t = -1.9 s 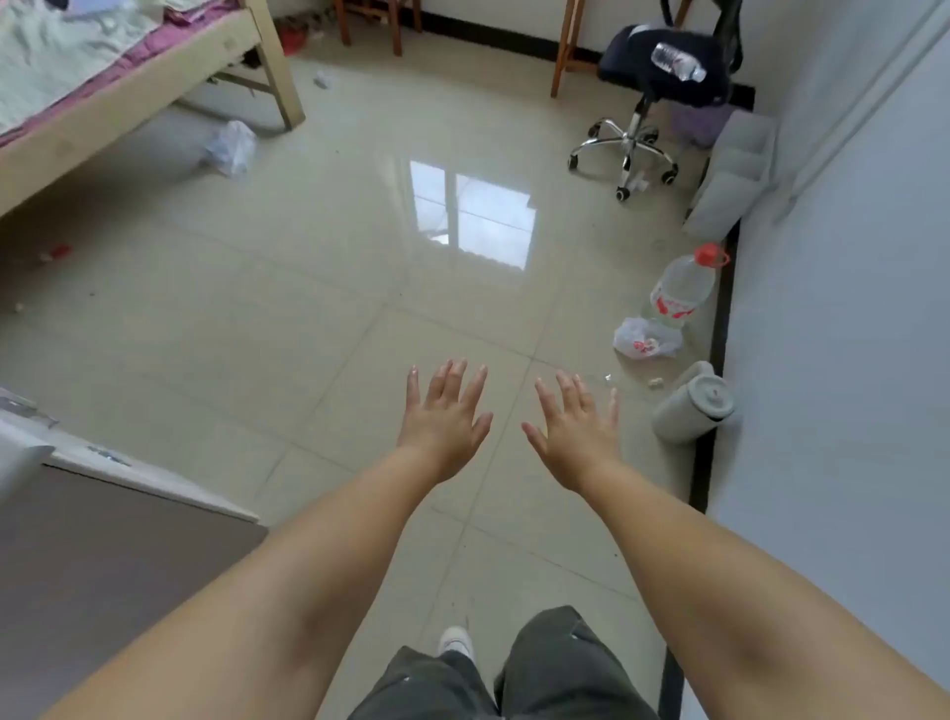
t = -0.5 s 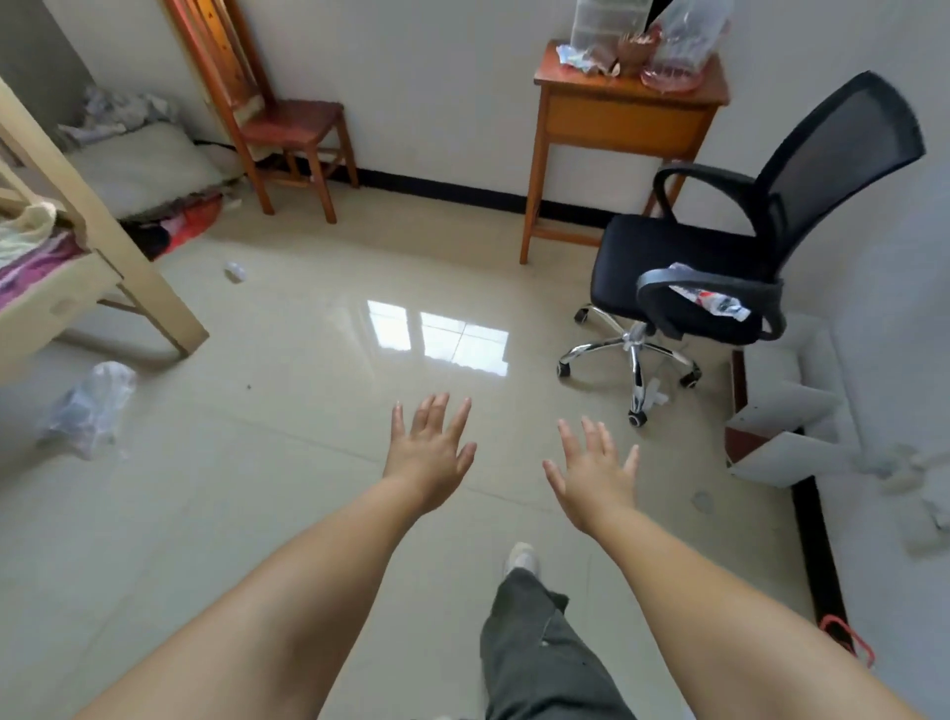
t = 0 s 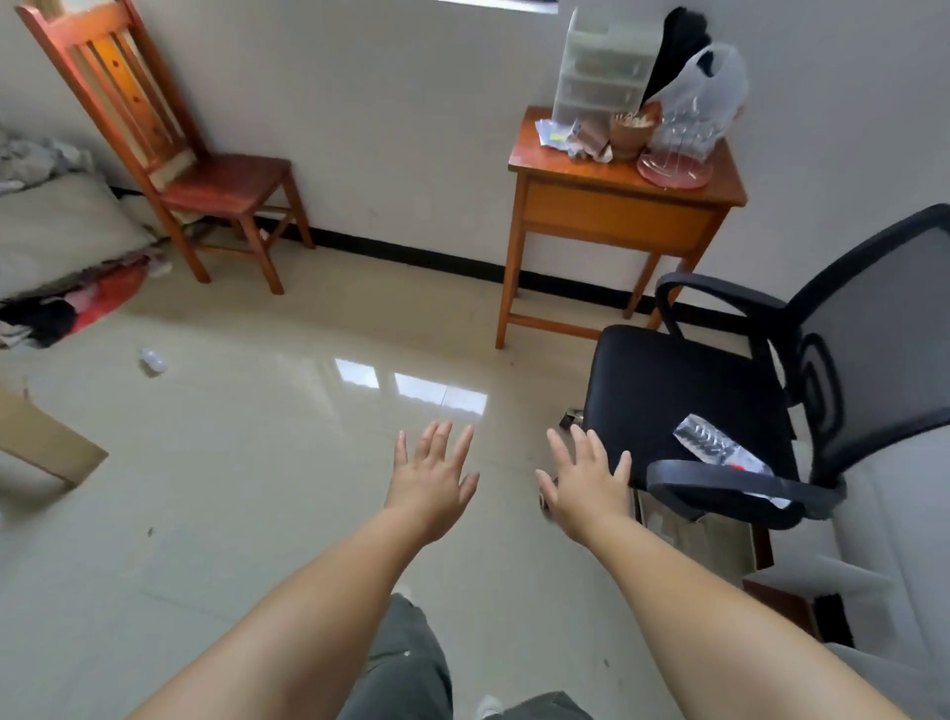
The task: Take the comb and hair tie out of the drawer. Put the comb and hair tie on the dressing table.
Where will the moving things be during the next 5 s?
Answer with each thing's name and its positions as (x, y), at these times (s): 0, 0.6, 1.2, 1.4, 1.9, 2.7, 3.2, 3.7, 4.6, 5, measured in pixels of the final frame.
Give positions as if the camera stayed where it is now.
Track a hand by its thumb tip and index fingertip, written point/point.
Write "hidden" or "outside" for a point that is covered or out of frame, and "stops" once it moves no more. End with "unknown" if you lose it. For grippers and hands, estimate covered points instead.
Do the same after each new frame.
translucent plastic drawer: (609, 64) (609, 64) (609, 64) (608, 66) (605, 78) (594, 101) (594, 101) (594, 101) (594, 101) hidden
pair of teal combs: hidden hidden hidden hidden (602, 64) (597, 70) (593, 86) (596, 72) (399, 119) (166, 306)
beige scrunchie hair tie: hidden hidden hidden hidden (584, 71) (584, 71) (592, 98) (591, 81) (381, 144) (168, 358)
left hand: (473, 466)/(465, 420) (522, 202)/(523, 182) (569, 51)/(570, 33) (572, 39)/(575, 44) (574, 39)/(579, 41) (587, 78)/(583, 75) (584, 89)/(585, 88) (588, 77)/(585, 78) (374, 141)/(380, 136) (148, 365)/(160, 351)
right hand: (542, 467)/(553, 428) (559, 207)/(576, 192) (605, 83)/(602, 84) (603, 77)/(602, 70) (599, 95)/(600, 82) (607, 78)/(615, 73) (605, 100)/(613, 96) (610, 85)/(612, 84) (435, 122)/(432, 127) (220, 289)/(224, 293)

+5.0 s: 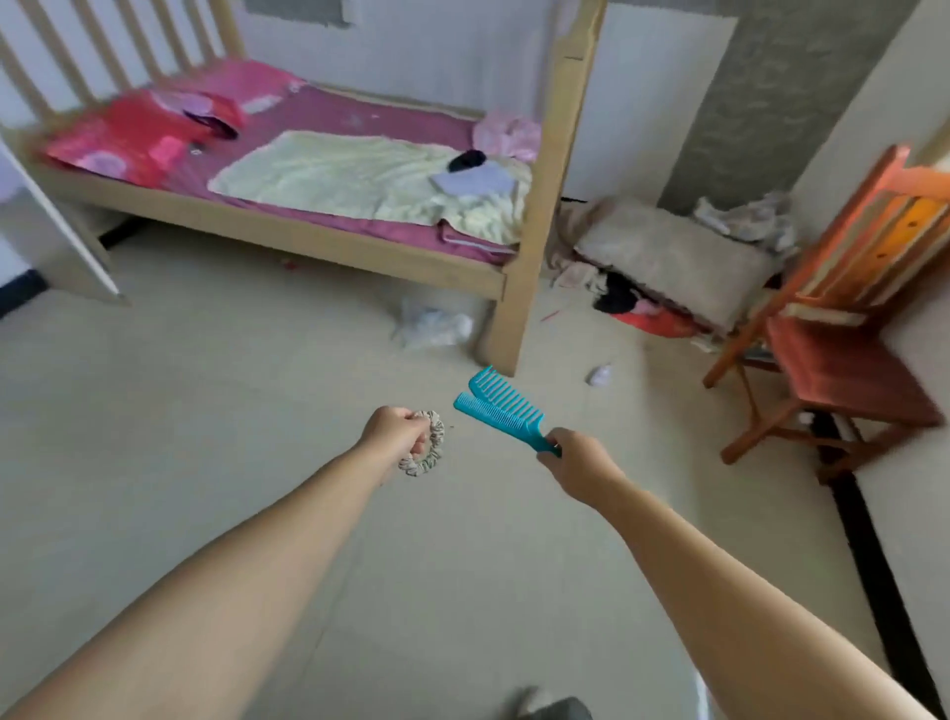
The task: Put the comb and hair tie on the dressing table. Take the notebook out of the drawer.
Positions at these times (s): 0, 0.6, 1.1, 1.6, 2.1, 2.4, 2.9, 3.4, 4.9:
pair of teal combs: (505, 411) (174, 288) outside outside outside outside outside outside hidden
beige scrunchie hair tie: (423, 442) (112, 332) outside outside outside outside outside outside hidden
left hand: (421, 427)/(425, 434) (104, 333)/(108, 327) outside outside outside outside outside outside (15, 347)/(64, 340)
right hand: (542, 452)/(547, 455) (221, 294)/(229, 299) (19, 222)/(29, 229) outside outside outside outside outside outside

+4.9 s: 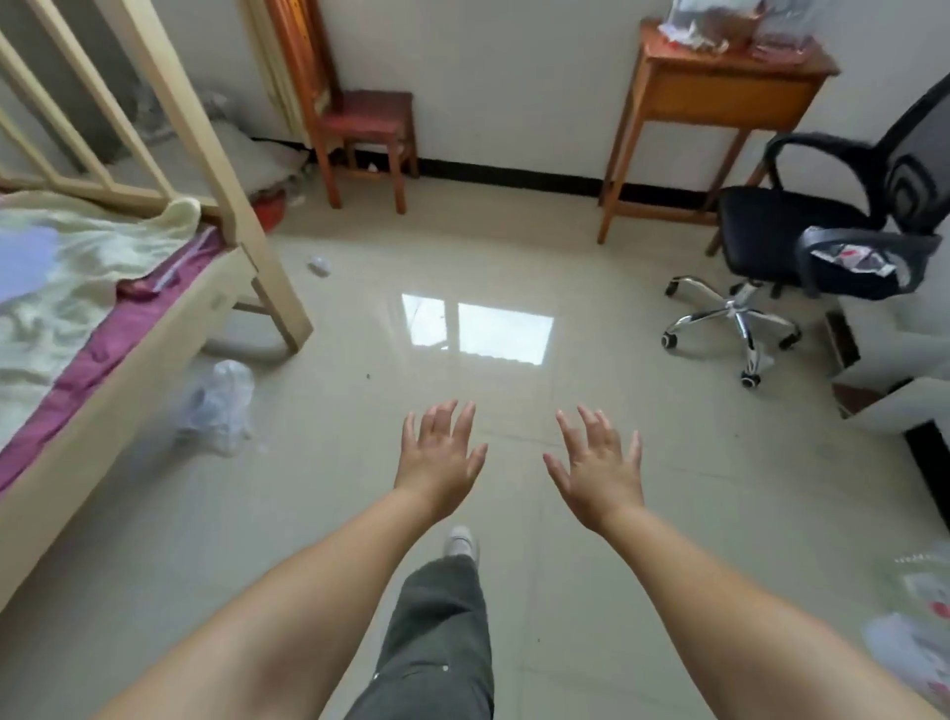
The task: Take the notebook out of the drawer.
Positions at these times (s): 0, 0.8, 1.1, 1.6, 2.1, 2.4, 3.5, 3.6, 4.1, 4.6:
green cartoon notebook: hidden outside outside outside outside (708, 5) (715, 1) outside outside (613, 20)
left hand: (481, 441)/(465, 398) (667, 149)/(658, 133) (679, 92)/(668, 78) (691, 10)/outside (697, 6)/outside (697, 4)/outside outside outside outside (610, 16)/(611, 18)
right hand: (549, 451)/(561, 409) (716, 161)/(725, 147) (722, 97)/(728, 86) (728, 3)/outside outside outside outside outside outside (639, 5)/(629, 1)

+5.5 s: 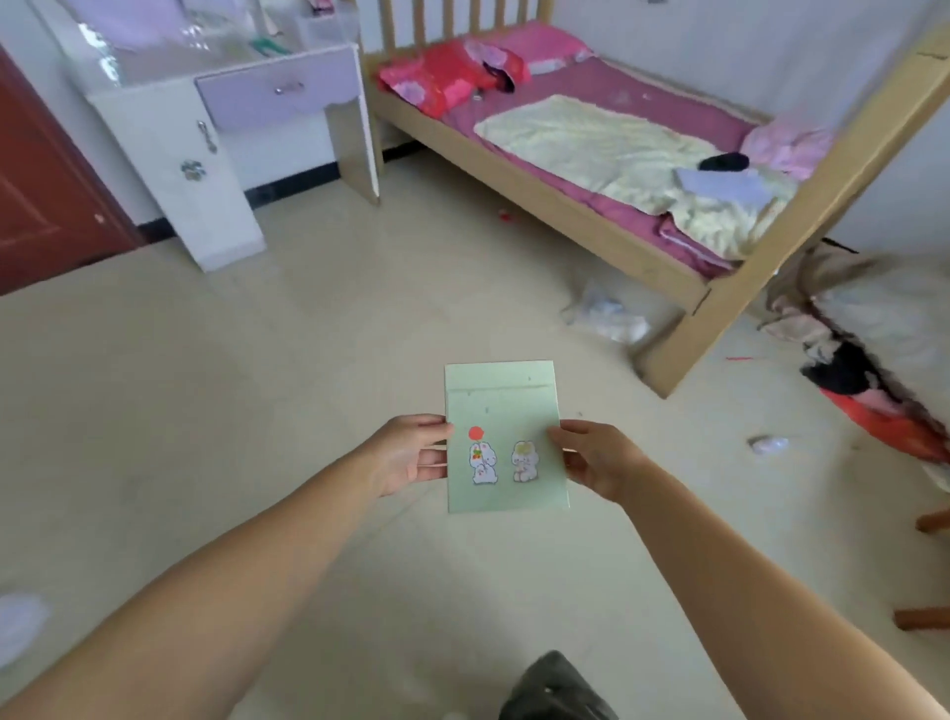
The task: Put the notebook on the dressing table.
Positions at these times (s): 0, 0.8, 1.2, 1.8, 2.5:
green cartoon notebook: (505, 436) (273, 182) (218, 102) (178, 40) (190, 49)
left hand: (458, 429)/(465, 427) (243, 206)/(244, 203) (192, 118)/(194, 119) (160, 54)/(162, 56) (173, 64)/(179, 64)
right hand: (547, 436)/(536, 431) (301, 181)/(300, 185) (247, 106)/(247, 110) (201, 44)/(201, 47) (215, 56)/(219, 63)

